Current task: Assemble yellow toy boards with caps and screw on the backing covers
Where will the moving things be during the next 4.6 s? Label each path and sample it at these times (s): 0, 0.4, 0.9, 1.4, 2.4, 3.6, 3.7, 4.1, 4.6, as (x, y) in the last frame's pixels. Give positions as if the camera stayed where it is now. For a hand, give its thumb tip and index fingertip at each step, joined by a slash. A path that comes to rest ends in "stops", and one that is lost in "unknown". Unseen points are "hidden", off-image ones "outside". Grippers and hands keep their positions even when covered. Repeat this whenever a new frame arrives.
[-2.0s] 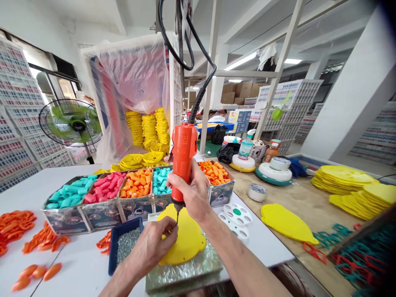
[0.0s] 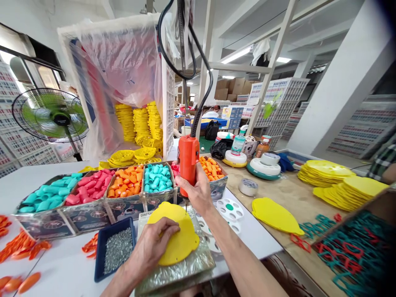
orange electric screwdriver: (187, 165) (195, 152) (193, 159) (192, 161) (193, 162) (193, 160) (192, 160) (192, 162) (201, 163)
left hand: (176, 226)/(179, 230) (174, 231)/(177, 233) (176, 235)/(178, 237) (177, 235)/(181, 237) (178, 232)/(183, 235) (179, 231)/(180, 233) (178, 231)/(180, 232) (179, 231)/(184, 232) (180, 225)/(183, 223)
right hand: (177, 176)/(180, 163) (179, 168)/(182, 149) (177, 175)/(181, 153) (177, 178)/(180, 158) (177, 177)/(182, 156) (177, 173)/(181, 154) (176, 175)/(180, 155) (177, 177)/(180, 158) (188, 177)/(191, 161)

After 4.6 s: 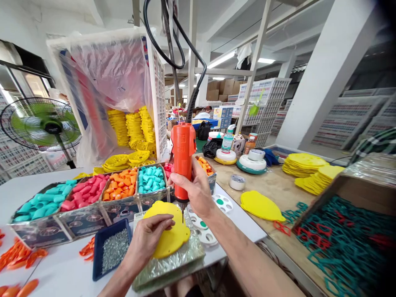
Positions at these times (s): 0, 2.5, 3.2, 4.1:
orange electric screwdriver: (183, 162) (191, 172) (183, 159) (185, 166)
right hand: (171, 175)/(175, 161) (180, 192)/(182, 175) (170, 174)/(174, 157) (172, 181)/(175, 164)

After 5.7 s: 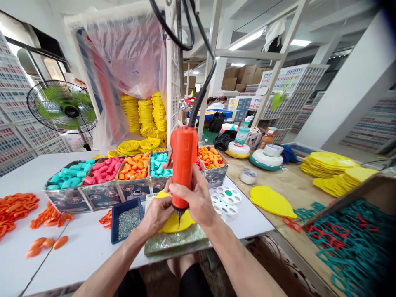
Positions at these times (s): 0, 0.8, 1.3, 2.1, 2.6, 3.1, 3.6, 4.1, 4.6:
orange electric screwdriver: (183, 167) (175, 158) (177, 161) (157, 172) (153, 177) (158, 176) (158, 177) (155, 180) (181, 160)
left hand: (177, 204)/(177, 213) (175, 221)/(175, 213) (172, 230)/(167, 202) (161, 236)/(164, 218) (162, 236)/(166, 221) (161, 235)/(163, 225) (161, 235)/(163, 228) (161, 234)/(162, 229) (134, 222)/(138, 220)
right hand: (170, 188)/(172, 167) (160, 173)/(165, 155) (163, 178)/(167, 158) (143, 188)/(149, 173) (139, 197)/(146, 186) (142, 195)/(150, 185) (142, 198)/(149, 186) (141, 200)/(146, 185) (167, 174)/(172, 157)

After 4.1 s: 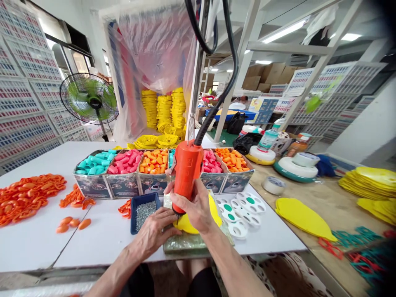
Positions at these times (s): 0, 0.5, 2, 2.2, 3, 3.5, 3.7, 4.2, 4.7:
orange electric screwdriver: (186, 176) (220, 158) (197, 156) (197, 160) (199, 153) (188, 149) (185, 151) (182, 155) (224, 134)
left hand: (182, 232)/(183, 227) (152, 214)/(156, 213) (181, 225)/(180, 218) (181, 225)/(182, 217) (177, 213)/(171, 195) (180, 213)/(175, 196) (180, 213)/(175, 196) (180, 212)/(177, 196) (197, 228)/(186, 197)
right hand: (172, 195)/(176, 180) (203, 171)/(208, 153) (180, 169)/(185, 150) (180, 173)/(185, 153) (183, 163)/(189, 151) (175, 160)/(181, 155) (173, 162)/(179, 157) (170, 167)/(175, 156) (210, 145)/(215, 130)

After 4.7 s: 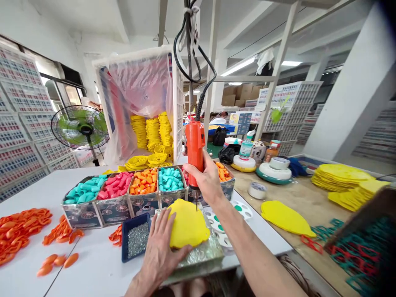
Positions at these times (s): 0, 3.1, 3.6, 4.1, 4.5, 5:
orange electric screwdriver: (195, 154) (186, 149) (188, 139) (188, 140) (189, 135) (165, 144)
yellow toy board with face and holes: hidden hidden hidden (143, 160) (143, 145) (130, 180)
left hand: (188, 244)/(176, 213) (79, 219)/(84, 212) (160, 162)/(160, 159) (159, 159)/(158, 155) (138, 152)/(136, 152) (109, 191)/(110, 192)
right hand: (185, 164)/(188, 151) (182, 163)/(186, 154) (188, 159)/(190, 153) (194, 163)/(195, 157) (184, 158)/(185, 150) (176, 181)/(178, 169)

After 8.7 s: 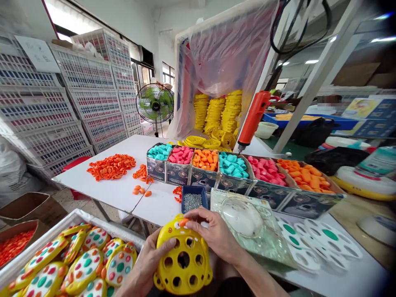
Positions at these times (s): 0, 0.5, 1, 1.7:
yellow toy board with face and holes: (183, 257) (187, 261) (189, 268) (190, 269)
small orange beak piece: (184, 223) (183, 236) (186, 237) (188, 242)
left hand: (178, 237)/(181, 228) (185, 246)/(186, 231) (187, 250)/(189, 234) (188, 251)/(190, 236)
right hand: (185, 221)/(183, 219) (189, 239)/(182, 234) (194, 242)/(186, 235) (192, 245)/(189, 241)

